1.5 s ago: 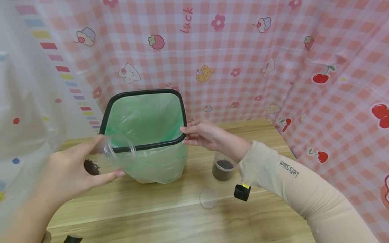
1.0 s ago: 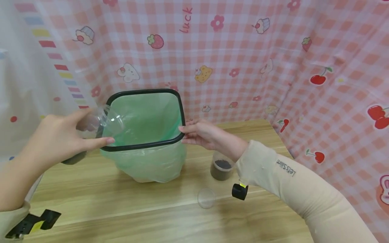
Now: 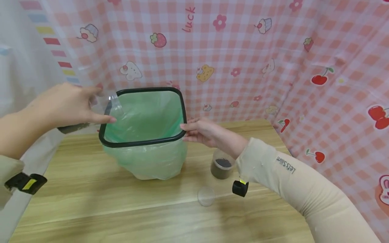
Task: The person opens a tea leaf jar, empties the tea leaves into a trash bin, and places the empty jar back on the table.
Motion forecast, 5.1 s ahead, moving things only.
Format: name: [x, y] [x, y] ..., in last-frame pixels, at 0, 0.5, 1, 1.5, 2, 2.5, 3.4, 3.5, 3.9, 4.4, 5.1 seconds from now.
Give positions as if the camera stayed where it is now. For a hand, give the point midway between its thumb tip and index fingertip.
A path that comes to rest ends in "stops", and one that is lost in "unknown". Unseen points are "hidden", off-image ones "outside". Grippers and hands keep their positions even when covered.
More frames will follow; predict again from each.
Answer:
clear plastic tea jar: [92, 111] [99, 108] [106, 104] [107, 101] [107, 104] [107, 105] [109, 113] [109, 112] [111, 114] [112, 115] [116, 117]
left hand: [113, 104] [119, 103] [121, 107] [120, 104] [116, 113] [118, 111] [114, 121] [114, 122] [118, 122] [120, 122] [121, 123]

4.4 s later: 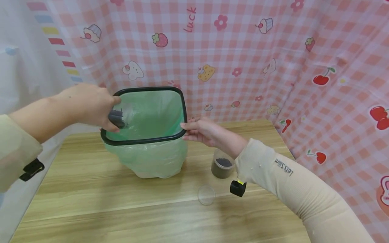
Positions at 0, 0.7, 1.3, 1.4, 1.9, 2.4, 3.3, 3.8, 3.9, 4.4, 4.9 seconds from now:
clear plastic tea jar: [114, 114] [118, 116] [119, 116] [119, 116] [119, 114] [126, 116] [128, 122] [129, 119] [130, 117] [130, 115] [121, 112]
left hand: [122, 120] [123, 122] [123, 121] [123, 121] [121, 121] [123, 121] [124, 123] [131, 121] [133, 119] [139, 116] [127, 113]

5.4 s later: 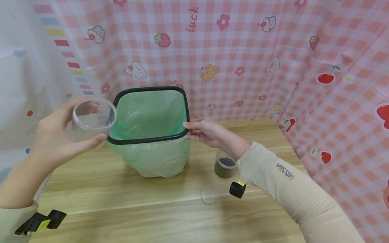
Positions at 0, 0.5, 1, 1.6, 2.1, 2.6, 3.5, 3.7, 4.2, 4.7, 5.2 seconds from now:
clear plastic tea jar: [92, 122] [69, 152] [90, 166] [105, 177] [113, 181] [115, 182] stops
left hand: [102, 121] [78, 144] [95, 161] [108, 169] [116, 173] [119, 174] [118, 173] [114, 174] [119, 175] [147, 178] [178, 180]
right hand: [185, 124] [185, 125] [185, 124] [186, 124] [187, 124] [186, 125] [185, 124] [186, 124] [186, 124] [187, 123] [203, 130]

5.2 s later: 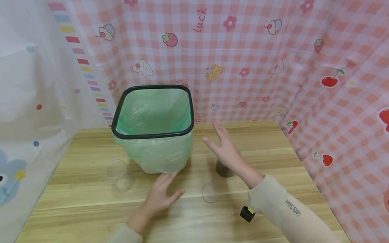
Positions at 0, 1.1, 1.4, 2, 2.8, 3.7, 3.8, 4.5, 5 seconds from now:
clear plastic tea jar with screw lid: [225, 167] [228, 161] [228, 160] [226, 160] [218, 161] [213, 168] [213, 168] [213, 177] [212, 177]
left hand: [181, 177] [215, 162] [221, 161] [221, 161] [216, 160] [213, 167] [213, 167] [215, 174] [213, 174]
right hand: [207, 129] [229, 152] [229, 153] [227, 154] [220, 155] [210, 158] [211, 159] [210, 166] [210, 168]

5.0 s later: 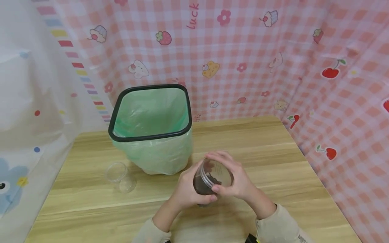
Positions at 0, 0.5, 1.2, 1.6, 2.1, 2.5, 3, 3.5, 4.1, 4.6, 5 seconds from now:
clear plastic tea jar with screw lid: [210, 176] [199, 168] [202, 174] [201, 182] [201, 179] [199, 175] [199, 179] [200, 189] [196, 176] [197, 177] [198, 184]
left hand: [212, 173] [199, 167] [202, 173] [201, 179] [202, 179] [198, 173] [199, 177] [200, 184] [196, 175] [196, 175] [197, 183]
right hand: [208, 168] [208, 157] [202, 166] [202, 176] [207, 160] [204, 164] [201, 169] [203, 182] [205, 158] [198, 168] [199, 178]

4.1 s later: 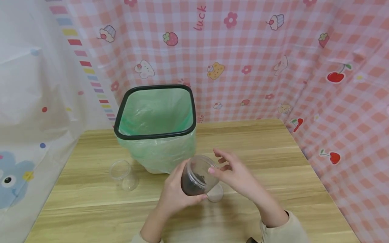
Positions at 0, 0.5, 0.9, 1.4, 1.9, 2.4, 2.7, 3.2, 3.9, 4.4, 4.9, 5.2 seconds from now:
clear plastic tea jar with screw lid: [199, 175] [201, 177] [201, 184] [202, 187] [200, 177] [199, 181] [200, 185] [199, 179] [201, 183] [199, 179] stops
left hand: [199, 174] [199, 175] [200, 182] [201, 184] [197, 175] [197, 180] [200, 183] [196, 178] [200, 182] [199, 179] stops
right hand: [209, 158] [202, 168] [203, 178] [206, 178] [203, 167] [202, 173] [204, 179] [204, 169] [203, 178] [207, 166] [203, 168] [202, 171]

